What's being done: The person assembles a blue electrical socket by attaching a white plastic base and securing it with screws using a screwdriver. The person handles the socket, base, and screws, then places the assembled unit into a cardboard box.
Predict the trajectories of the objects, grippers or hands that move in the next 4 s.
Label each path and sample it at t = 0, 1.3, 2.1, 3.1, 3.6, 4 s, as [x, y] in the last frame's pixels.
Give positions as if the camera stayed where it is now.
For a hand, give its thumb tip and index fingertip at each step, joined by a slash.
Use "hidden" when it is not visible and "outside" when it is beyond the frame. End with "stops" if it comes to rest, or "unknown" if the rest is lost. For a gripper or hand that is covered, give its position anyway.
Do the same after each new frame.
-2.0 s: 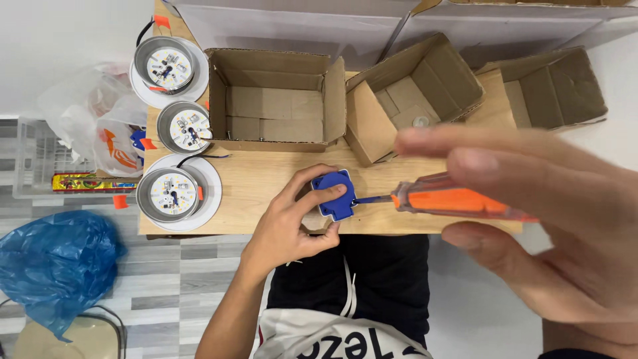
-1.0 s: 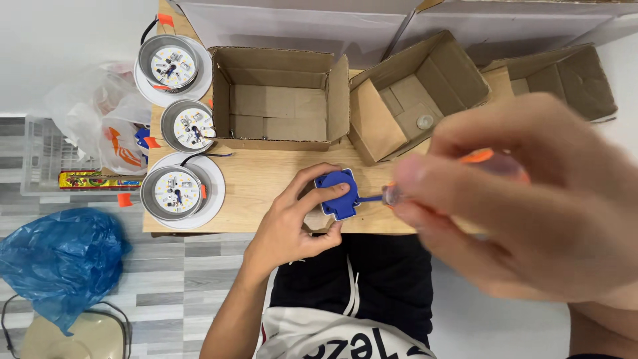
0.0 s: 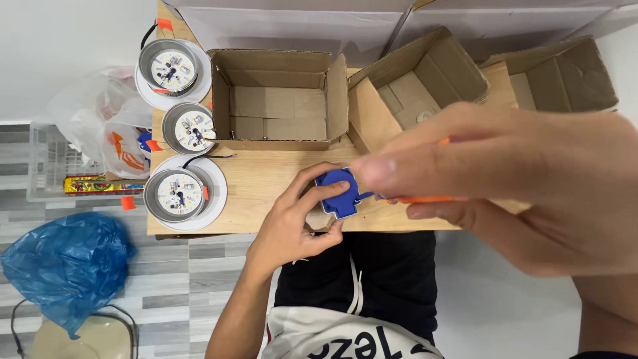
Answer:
orange-handled screwdriver: hidden hidden [410, 196] [450, 168] [411, 203] hidden
left hand: [336, 219]/[345, 185] [351, 225]/[346, 187] [347, 218]/[347, 186] [349, 216]/[345, 191] [347, 223]/[347, 188] [351, 217]/[346, 193]

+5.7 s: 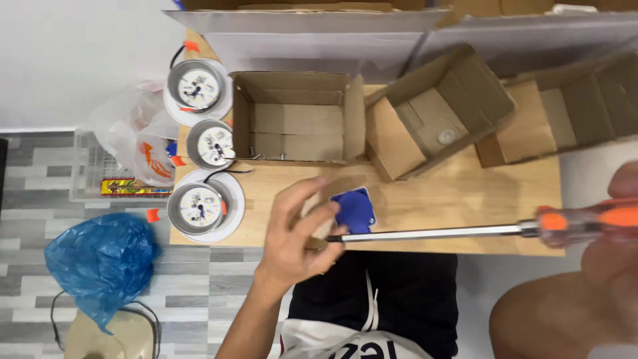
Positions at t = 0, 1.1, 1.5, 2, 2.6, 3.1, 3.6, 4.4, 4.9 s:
orange-handled screwdriver: [543, 227] [380, 144] [392, 145] [492, 172] [493, 235] [499, 243] [494, 243] [524, 223] [541, 260]
open cardboard box of screws: [297, 120] [304, 132] [307, 136] [300, 119] stops
small silver screw: hidden [282, 139] [283, 137] [321, 150] [312, 217] [316, 224] [315, 226] [343, 214] [368, 225]
left hand: [339, 222]/[331, 202] [301, 175]/[303, 175] [298, 176]/[303, 174] [303, 186]/[285, 174] [317, 232]/[313, 219] [321, 236]/[315, 229] [319, 236]/[313, 233] [342, 248]/[332, 208] [365, 238]/[356, 208]
right hand: [590, 244]/[631, 214] [409, 166]/[457, 138] [428, 162]/[478, 138] [577, 199]/[542, 175] [580, 269]/[619, 235] [587, 280]/[621, 244] [576, 279]/[617, 244] outside/[600, 202] outside/[588, 240]

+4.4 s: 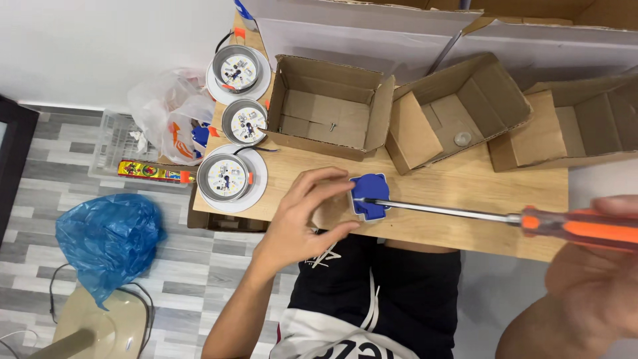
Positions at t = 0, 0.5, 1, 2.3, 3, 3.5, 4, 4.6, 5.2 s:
orange-handled screwdriver: [530, 221] [544, 256] [480, 242] [448, 230] [444, 238] [438, 242] [434, 237] [431, 234] [438, 241]
small silver screw: [358, 199] [380, 211] [364, 213] [360, 211] stops
left hand: [357, 223]/[353, 184] [377, 221]/[373, 190] stops
right hand: outside/[604, 206] outside/[591, 241] [580, 265]/[517, 220] [486, 270]/[479, 200] [458, 259]/[442, 207] [484, 266]/[442, 211] [480, 263]/[438, 212] [494, 260]/[444, 217] [467, 275]/[453, 215]

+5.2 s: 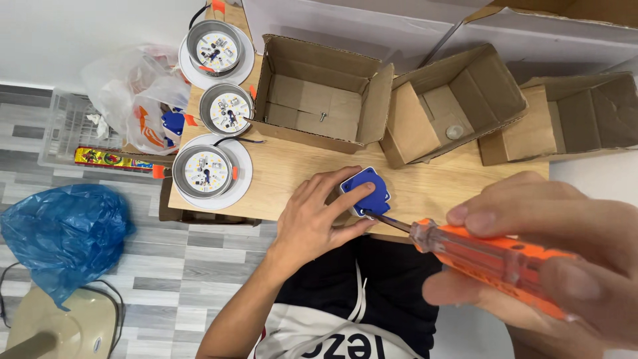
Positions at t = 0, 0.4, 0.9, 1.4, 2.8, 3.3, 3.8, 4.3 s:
orange-handled screwdriver: [454, 248] [452, 244] [452, 246] [452, 248] [448, 235] stops
right hand: [486, 285]/[471, 220] [445, 275]/[466, 219] [445, 289]/[460, 225] [446, 294]/[459, 218] [501, 246]/[445, 211] [447, 271]/[449, 214] [457, 268]/[458, 210] [497, 249]/[464, 210]

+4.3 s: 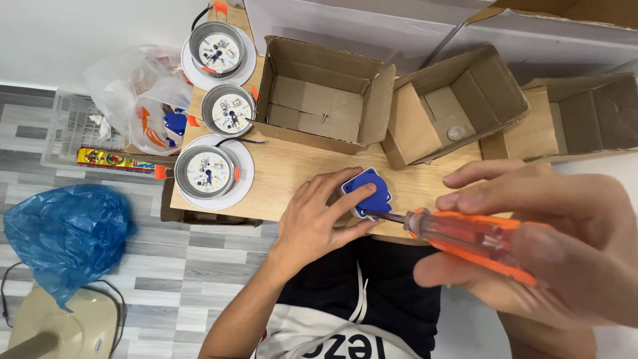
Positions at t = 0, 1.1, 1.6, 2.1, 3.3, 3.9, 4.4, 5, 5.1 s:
orange-handled screwdriver: [447, 232] [485, 249] [509, 232] [498, 170] [473, 191] [471, 254] [468, 256] [465, 260] [464, 260]
small silver screw: [325, 118] [325, 118] [325, 118] [325, 118] [330, 114] [319, 218] [321, 233] stops
left hand: [375, 217]/[371, 186] [371, 223]/[370, 188] [324, 178]/[313, 154] [317, 165]/[305, 154] [319, 177]/[303, 155] [314, 237]/[321, 210] [324, 241]/[327, 231] stops
right hand: [497, 251]/[464, 212] [526, 270]/[497, 221] [614, 243]/[580, 207] [566, 181]/[547, 152] [538, 181]/[539, 209] [549, 285]/[573, 267] [538, 273]/[556, 263] [535, 282]/[563, 272] [533, 288]/[565, 276]

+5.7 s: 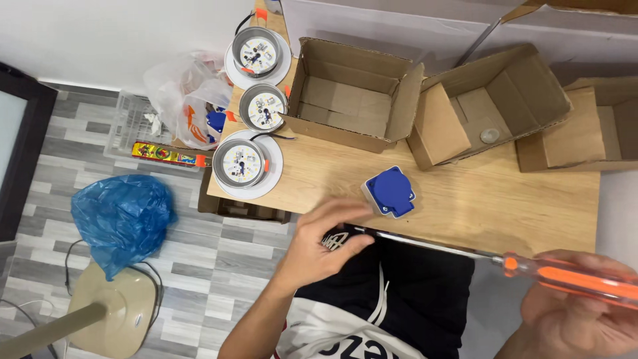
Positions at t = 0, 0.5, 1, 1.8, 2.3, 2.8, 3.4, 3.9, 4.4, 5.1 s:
orange-handled screwdriver: [513, 265] [579, 285] [585, 304] [535, 279] [514, 273] [514, 280] [513, 287] [519, 288] [499, 270] [493, 264]
blue socket with white base: [391, 192] [390, 203] [400, 209] [406, 206] stops
small silver screw: [385, 208] [397, 220] [415, 218] hidden hidden hidden hidden hidden hidden hidden
small silver screw: [359, 228] [398, 235] [390, 228] [373, 207] [364, 203] [368, 205] [373, 207] [375, 208] [364, 202] [359, 199]
left hand: [371, 234]/[371, 212] [388, 225]/[373, 178] [390, 224]/[388, 188] [394, 219]/[390, 184] stops
right hand: [594, 299]/[606, 273] outside outside [565, 249]/[574, 282] [560, 282]/[566, 272] unknown

